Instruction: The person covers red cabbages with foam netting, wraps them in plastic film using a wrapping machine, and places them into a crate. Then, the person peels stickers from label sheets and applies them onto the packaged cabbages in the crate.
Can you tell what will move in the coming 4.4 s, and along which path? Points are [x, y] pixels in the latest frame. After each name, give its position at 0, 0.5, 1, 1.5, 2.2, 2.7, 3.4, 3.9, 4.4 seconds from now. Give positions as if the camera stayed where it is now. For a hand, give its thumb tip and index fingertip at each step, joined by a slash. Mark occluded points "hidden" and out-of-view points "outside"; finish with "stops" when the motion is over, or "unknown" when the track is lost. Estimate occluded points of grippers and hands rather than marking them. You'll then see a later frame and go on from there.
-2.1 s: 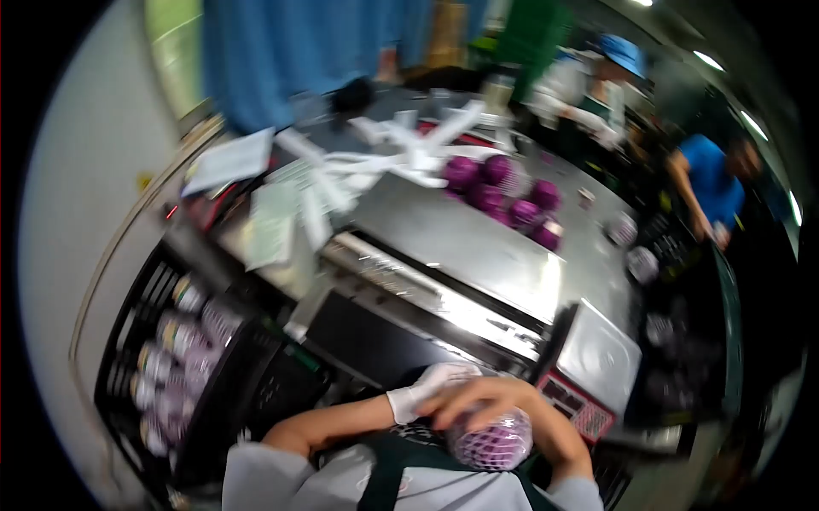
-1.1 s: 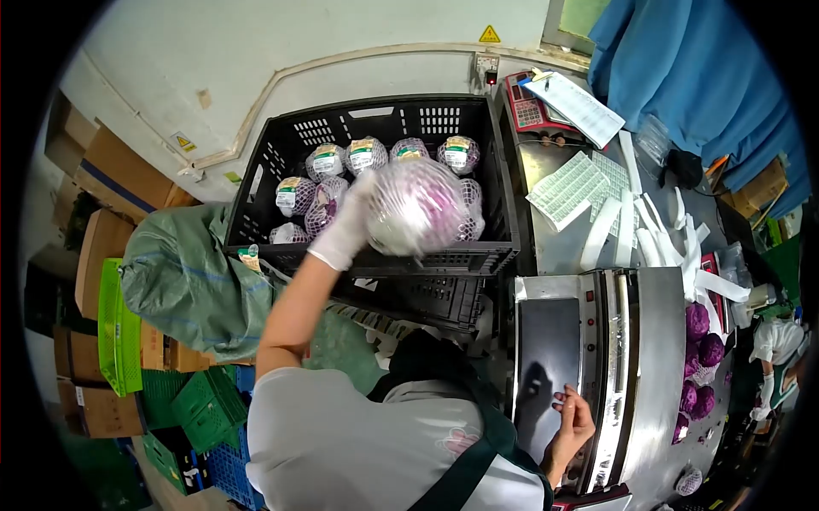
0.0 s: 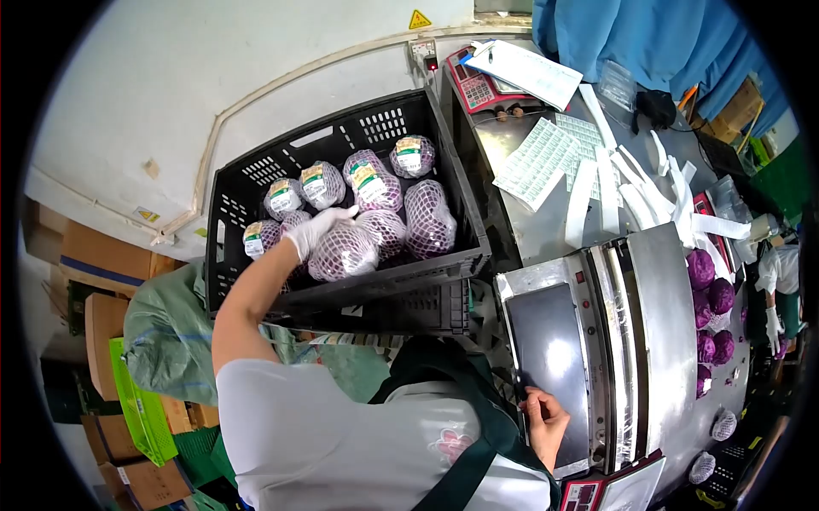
netted, film-wrapped red cabbage: [343, 252] [359, 259] hidden hidden [547, 278] hidden hidden hidden hidden
red cabbage with pale stem: [703, 379] [703, 379] [703, 379] [699, 380] [689, 461] [635, 509] stops
white foam net sleeve: hidden hidden hidden hidden hidden hidden [714, 416] [566, 509] outside
left hand: [357, 207]/[361, 224] [401, 212]/[380, 209] [591, 324]/[607, 318] [568, 376]/[574, 368] [628, 346]/[633, 341] [664, 210]/[666, 209] [717, 374]/[719, 384] [616, 502]/[627, 491] outside
right hand: [532, 396]/[529, 393] [540, 400]/[540, 394] [675, 455]/[679, 449] [696, 382]/[712, 382] [693, 473]/[695, 460] [641, 509]/outside [686, 486]/[702, 486] [619, 507]/[624, 509] outside/[590, 509]

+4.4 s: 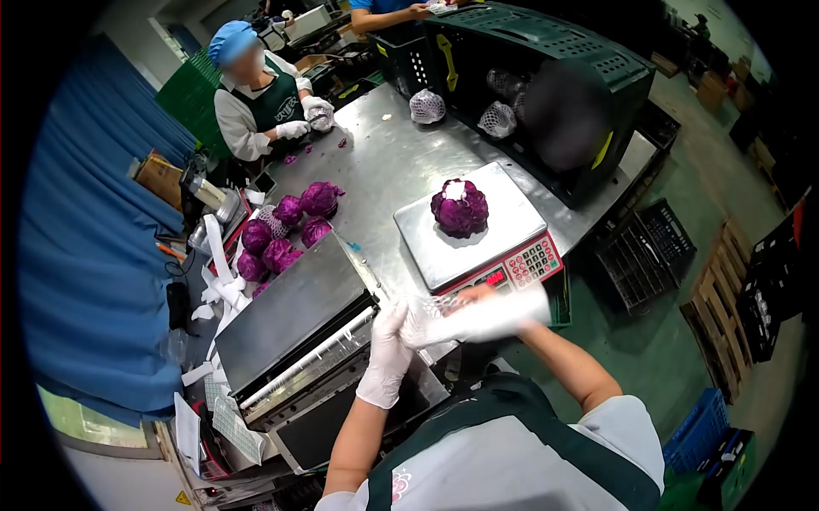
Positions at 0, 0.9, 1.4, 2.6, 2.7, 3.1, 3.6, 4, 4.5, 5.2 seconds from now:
red cabbage with pale stem: [459, 208] [425, 262] [290, 409] [259, 321] [252, 322] [252, 322] [252, 322] [254, 326] [333, 435] [354, 433]
white foam net sleeve: [476, 319] [447, 313] [318, 442] [263, 324] [255, 324] [253, 326] [253, 326] [256, 328] [336, 435] [357, 433]
clear plastic film sheet: hidden hidden hidden [290, 373] [290, 373] [296, 371] [219, 319] [270, 341] [318, 412] [345, 412]
left hand: [402, 307]/[413, 295] [383, 271]/[383, 252] [260, 421]/[282, 390] [234, 315]/[244, 318] [225, 328]/[232, 331] [269, 392]/[269, 388] [199, 351]/[197, 336] [263, 348]/[244, 317] [304, 425]/[338, 424] [314, 425]/[310, 431]
right hand: [456, 316]/[453, 308] [475, 268]/[455, 237] [329, 425]/[329, 429] [268, 296]/[286, 278] [281, 299]/[281, 274] [336, 350]/[333, 344] [214, 271]/[220, 252] [273, 333]/[260, 284] [333, 404]/[350, 429] [383, 395]/[399, 401]

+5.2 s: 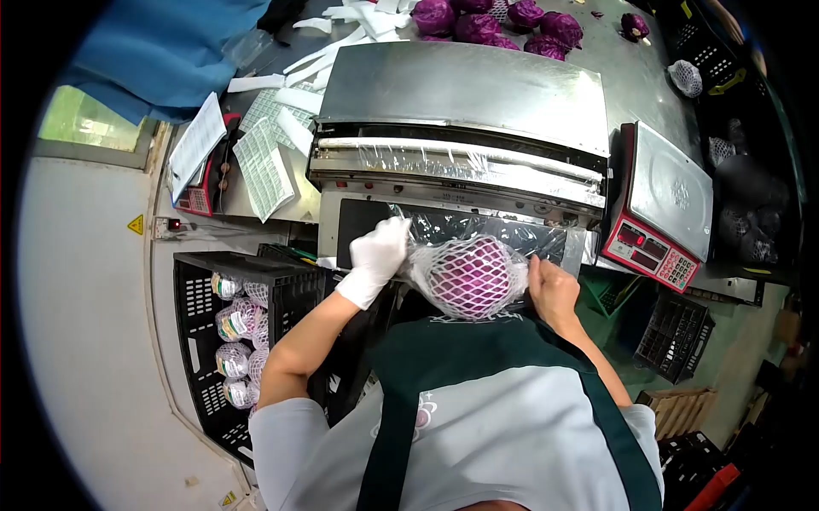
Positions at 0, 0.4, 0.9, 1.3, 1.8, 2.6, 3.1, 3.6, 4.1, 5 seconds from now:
red cabbage with pale stem: [470, 276] [481, 318] [508, 370] [549, 305] [330, 321] [330, 371] [243, 411] [276, 429] stops
white foam net sleeve: [468, 277] [481, 319] [509, 371] [549, 305] [332, 322] [331, 371] [244, 411] [276, 429] stops
clear plastic film sheet: [471, 243] [488, 294] [509, 365] [554, 300] [346, 308] [338, 358] [248, 401] [281, 423] stops
long strip of labels: hidden hidden hidden [299, 477] [299, 477] [299, 477] [299, 477] [299, 477] [299, 477] [320, 478]
left hand: [408, 227]/[397, 231] [480, 259]/[497, 253] [506, 257]/[523, 253] [464, 276]/[469, 258] [306, 368]/[294, 279] [268, 447]/[255, 442] [283, 424]/[258, 398] [278, 424]/[256, 398] [247, 499]/[243, 495] [325, 488]/[318, 490]
right hand: [533, 260]/[541, 278] [514, 259]/[535, 278] [425, 387]/[435, 362] [552, 261]/[519, 280] [319, 265]/[312, 243] [325, 368]/[327, 344] [228, 415]/[235, 386] [273, 445]/[265, 412] [262, 448]/[248, 434] [304, 490]/[297, 481]

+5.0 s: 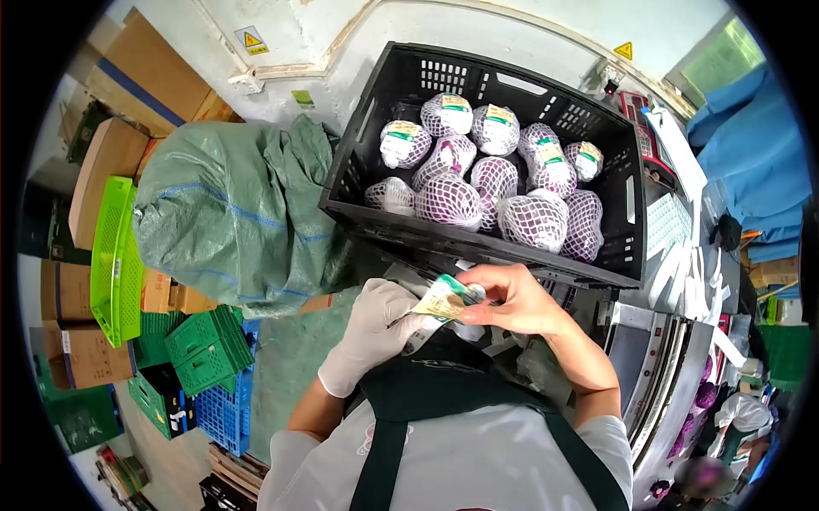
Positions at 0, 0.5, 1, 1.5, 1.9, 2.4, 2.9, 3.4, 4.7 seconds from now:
long strip of labels: [435, 310] [406, 241] [310, 212] [340, 209] [381, 230] [381, 237] [215, 240] [334, 179] [354, 212]
green and white sticker: [445, 298] [437, 177] [436, 147] [439, 160] [446, 155] stops
green and white sticker: hidden hidden [313, 200] [342, 198] [385, 219] [391, 172] [381, 190] hidden hidden
green and white sticker: hidden hidden hidden hidden hidden hidden [208, 214] [329, 161] [429, 199]
left hand: [426, 324]/[418, 311] [411, 248]/[403, 219] [314, 207]/[309, 197] [339, 208]/[335, 197] [372, 239]/[367, 216] [378, 264]/[370, 232] [213, 248]/[206, 237] [321, 211]/[314, 179] [328, 232]/[323, 215]
right hand: [460, 317]/[450, 287] [452, 162]/[459, 162] [436, 142]/[450, 124] [433, 170]/[431, 150] [402, 186]/[392, 175] [397, 147]/[396, 155] [379, 172]/[395, 142] [352, 135]/[352, 132] [421, 216]/[422, 180]

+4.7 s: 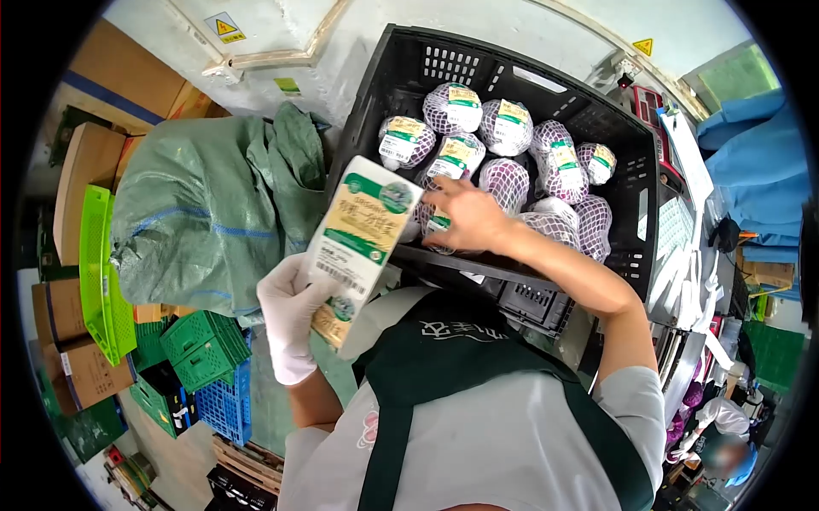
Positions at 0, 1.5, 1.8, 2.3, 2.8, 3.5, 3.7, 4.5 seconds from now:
long strip of labels: [357, 247] [414, 215] [421, 215] [511, 258] [524, 306] [568, 293] [569, 274] [545, 273]
green and white sticker: [439, 220] [454, 214] stops
green and white sticker: [362, 230] [506, 188] stops
green and white sticker: hidden [406, 205] [414, 205] [507, 254] [515, 302] [558, 288] [640, 191] [597, 235]
green and white sticker: hidden hidden hidden hidden hidden hidden [556, 255] [530, 252]
left hand: [333, 283]/[324, 260] [408, 238]/[398, 229] [415, 239]/[405, 227] [489, 302]/[481, 261] [532, 308]/[523, 279] [562, 312]/[563, 266] [557, 308]/[555, 276] [529, 309]/[529, 282]
right hand: [430, 240]/[430, 196] [503, 190]/[519, 164] [509, 190]/[507, 152] [537, 241]/[519, 227] [609, 237]/[604, 230] [604, 281]/[605, 279] [664, 191]/[666, 192] [609, 239]/[615, 208]

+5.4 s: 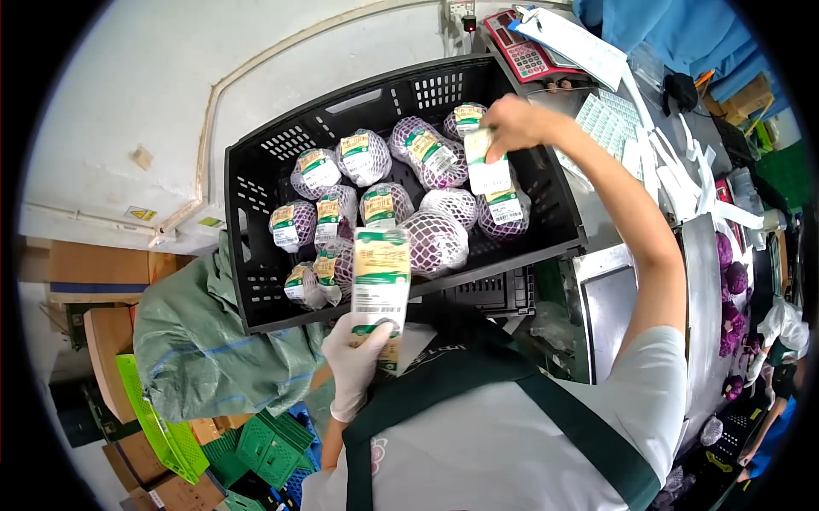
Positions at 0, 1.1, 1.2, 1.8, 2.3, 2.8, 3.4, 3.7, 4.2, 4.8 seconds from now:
long strip of labels: [380, 287] [385, 281] [406, 283] [397, 327] [344, 322] [440, 317] [536, 445] [575, 475] [578, 487] [563, 455]
green and white sticker: [486, 160] [445, 196] [444, 198] [444, 198] [444, 198] [444, 198] hidden hidden hidden hidden
green and white sticker: [380, 275] [387, 267] [410, 269] [402, 315] [413, 251] [402, 238] hidden hidden hidden hidden
left hand: [386, 325]/[377, 318] [386, 323]/[375, 309] [404, 330]/[391, 306] [416, 344]/[392, 319] [353, 344]/[345, 333] [423, 348]/[420, 330] [549, 429]/[538, 421] [577, 463]/[584, 460] [590, 480]/[578, 471] [568, 462]/[574, 452]
right hand: [495, 162]/[492, 139] [454, 217]/[432, 185] [440, 264]/[410, 236] [426, 291]/[426, 282] [394, 261]/[385, 204] [457, 333]/[458, 290] [549, 452]/[556, 442] [591, 479]/[593, 476] [586, 488]/[603, 479] [578, 461]/[573, 459]

